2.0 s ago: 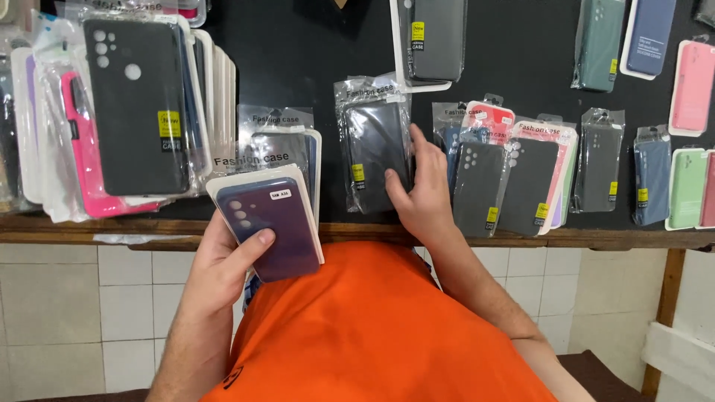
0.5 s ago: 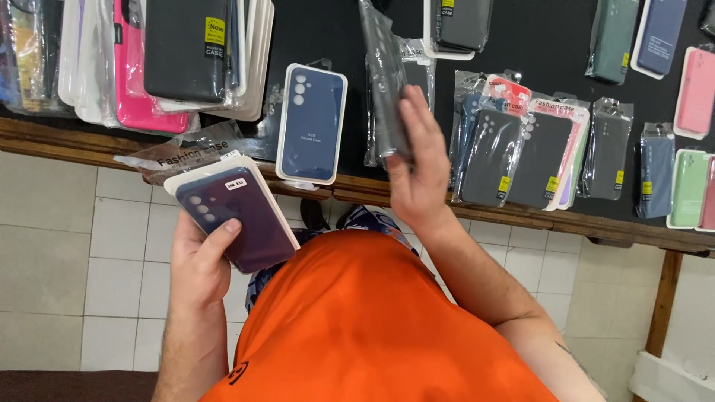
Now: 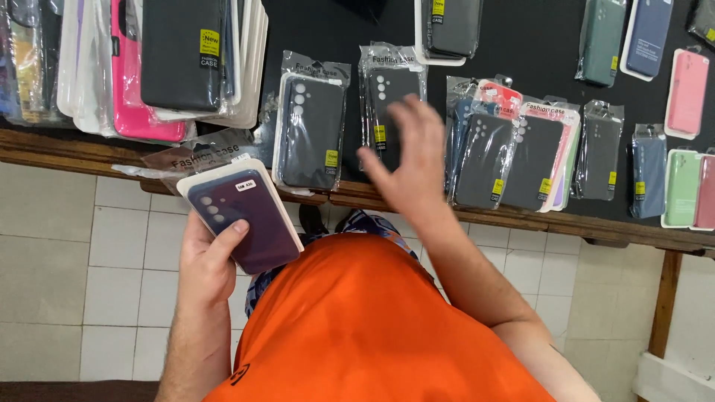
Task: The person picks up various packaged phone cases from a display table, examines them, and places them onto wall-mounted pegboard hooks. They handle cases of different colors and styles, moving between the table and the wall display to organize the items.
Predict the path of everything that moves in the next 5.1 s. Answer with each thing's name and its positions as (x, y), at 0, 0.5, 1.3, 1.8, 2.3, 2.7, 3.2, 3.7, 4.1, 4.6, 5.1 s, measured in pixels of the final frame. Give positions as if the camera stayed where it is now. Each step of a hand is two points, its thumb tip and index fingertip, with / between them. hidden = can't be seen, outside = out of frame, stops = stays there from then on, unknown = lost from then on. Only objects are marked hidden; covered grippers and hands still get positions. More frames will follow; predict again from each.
navy case in white tray with sticker: (244, 219) (252, 212) (250, 208) (262, 199) (280, 200) (277, 195) (291, 187) (297, 182) (299, 180) (269, 191) (348, 226)
black case in clear bag, yellow label on right: (312, 128) (312, 128) (312, 128) (312, 128) (311, 127) (346, 120) (354, 126) (373, 129) (379, 127) (324, 120) (378, 150)
blue silicone case in white tray: (309, 128) (309, 128) (309, 128) (309, 128) (316, 132) (385, 105) (399, 116) (417, 121) (421, 120) (353, 106) (395, 180)
bunch of black cases in clear bags: (393, 103) (412, 108) (455, 101) stops
bagged black case with fingerprint hole: hidden (377, 129) (380, 130) (396, 90) stops
left hand: (241, 224)/(224, 196) (253, 219)/(235, 187) (250, 213)/(233, 180) (262, 208)/(248, 176) (280, 200)/(271, 169) (274, 198)/(264, 164) (288, 188)/(279, 153) (295, 183)/(287, 150) (297, 181)/(289, 150) (268, 193)/(257, 162) (346, 230)/(346, 198)
right hand: (359, 151)/(389, 105) (399, 154)/(447, 86) (358, 202)/(367, 144) (325, 175)/(351, 122) (332, 168)/(356, 109) (367, 159)/(393, 100) (370, 168)/(386, 127) (383, 164)/(399, 125) (391, 164)/(407, 126) (354, 149)/(369, 97) (385, 222)/(395, 170)

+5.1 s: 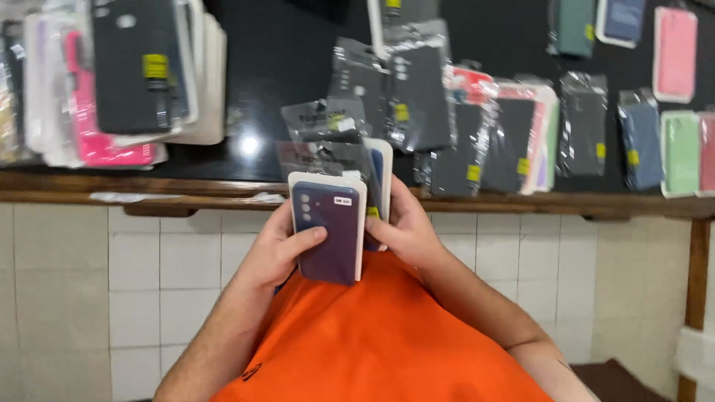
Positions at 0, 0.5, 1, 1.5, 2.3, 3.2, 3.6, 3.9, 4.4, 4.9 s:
navy case in white tray with sticker: (327, 229) (563, 313) (649, 350) outside outside outside outside outside outside outside
black case in clear bag, yellow label on right: (341, 151) (602, 312) (680, 397) outside outside outside stops
blue silicone case in white tray: (377, 179) (597, 332) (624, 379) (693, 304) outside outside stops
left hand: (325, 233)/(323, 202) (558, 315)/(565, 298) (646, 344)/(647, 333) outside outside outside outside outside outside outside
right hand: (364, 221)/(369, 169) (571, 339)/(591, 315) outside/(664, 394) outside outside outside outside outside outside outside

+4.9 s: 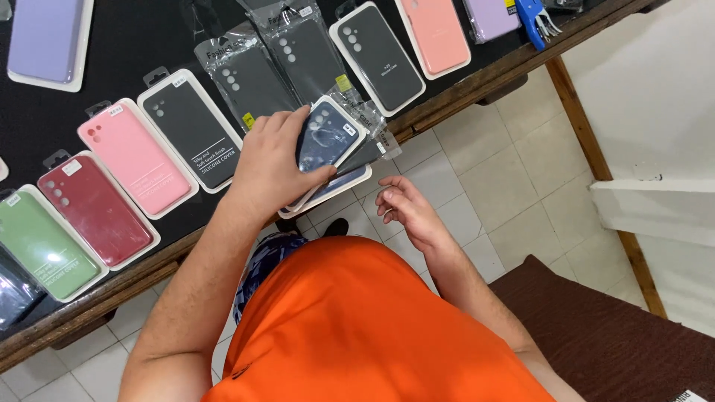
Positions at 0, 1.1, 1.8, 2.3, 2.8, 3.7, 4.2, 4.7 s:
navy case in white tray with sticker: (320, 151) (304, 151) hidden hidden hidden hidden hidden hidden
left hand: (337, 172)/(306, 110) (381, 176)/(381, 124) (386, 387)/(413, 382) outside outside outside outside outside
right hand: (386, 193)/(381, 182) (411, 207)/(406, 195) outside outside outside outside outside outside

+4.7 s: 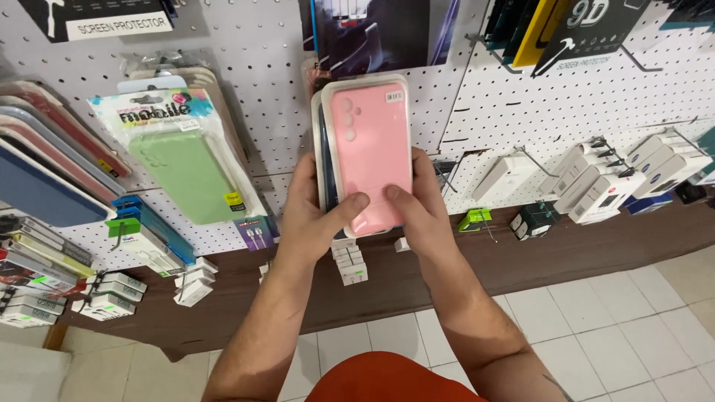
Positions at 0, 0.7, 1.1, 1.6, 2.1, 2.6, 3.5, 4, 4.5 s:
pink case in white tray with sticker: (373, 156) (446, 198) (437, 193) (393, 201) (334, 211) (325, 210) (315, 223) (293, 254) outside
navy silicone cover with white lettering: (328, 156) (308, 235) (325, 230) (340, 214) (284, 194) (276, 195) (265, 209) (232, 239) outside
black case in clear Fashion case bag: hidden (344, 115) (344, 115) (344, 115) (344, 115) (334, 107) (343, 126) (328, 163) outside
left hand: (368, 200)/(340, 156) (287, 246)/(289, 234) (304, 237)/(312, 234) (326, 224)/(332, 218) (303, 218)/(312, 206) (298, 218)/(302, 200) (286, 232)/(280, 212) (260, 265)/(247, 237) outside
right hand: (393, 194)/(390, 161) (461, 220)/(460, 204) (452, 212)/(452, 201) (413, 220)/(407, 196) (351, 150)/(383, 119) (341, 143)/(365, 121) (363, 144)/(368, 138) (374, 175)/(377, 154) (249, 359)/(224, 362)

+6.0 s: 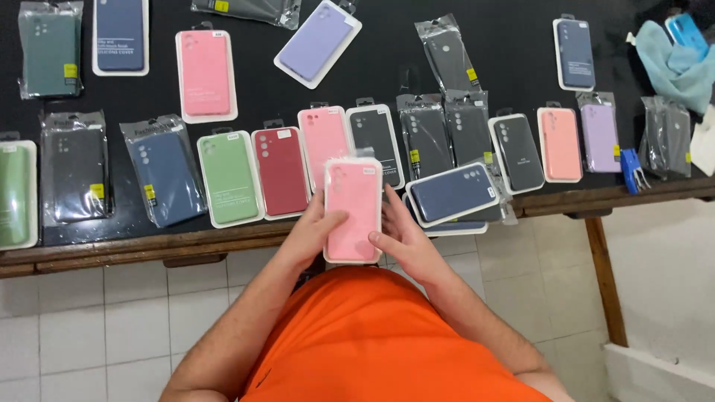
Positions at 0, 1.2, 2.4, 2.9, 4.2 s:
navy case in white tray with sticker: (451, 193) (451, 193) (454, 192) (481, 185) (494, 217)
pink case in white tray with sticker: (353, 210) (325, 201) (331, 193) stops
dark red case in white tray: (281, 171) (267, 134) (283, 131) stops
left hand: (348, 212)/(343, 187) (321, 206)/(333, 175) (434, 224)/(448, 159) (450, 232)/(459, 153) (556, 307)/(569, 300)
right hand: (370, 236)/(386, 186) (400, 245)/(406, 187) (488, 250)/(493, 239) (493, 227)/(490, 208) (503, 359)/(509, 346)

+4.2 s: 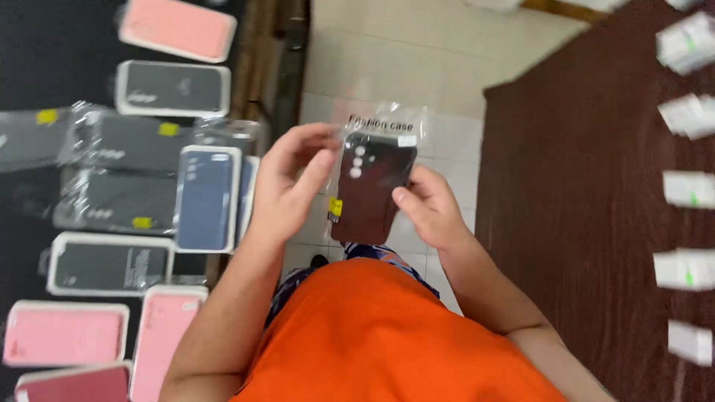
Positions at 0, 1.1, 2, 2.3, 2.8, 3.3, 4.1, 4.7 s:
navy case in white tray with sticker: (208, 199) (208, 199) (208, 199) (208, 199) (208, 199) (208, 199) (208, 199) (222, 179)
black case in clear bag, yellow label on left: (369, 188) outside outside outside outside outside hidden hidden
left hand: (333, 153)/(334, 128) outside outside outside outside outside (414, 280)/(389, 265) (259, 212)/(221, 198)
right hand: (397, 188)/(388, 177) outside outside outside outside outside (530, 304)/(441, 223) (300, 213)/(278, 188)

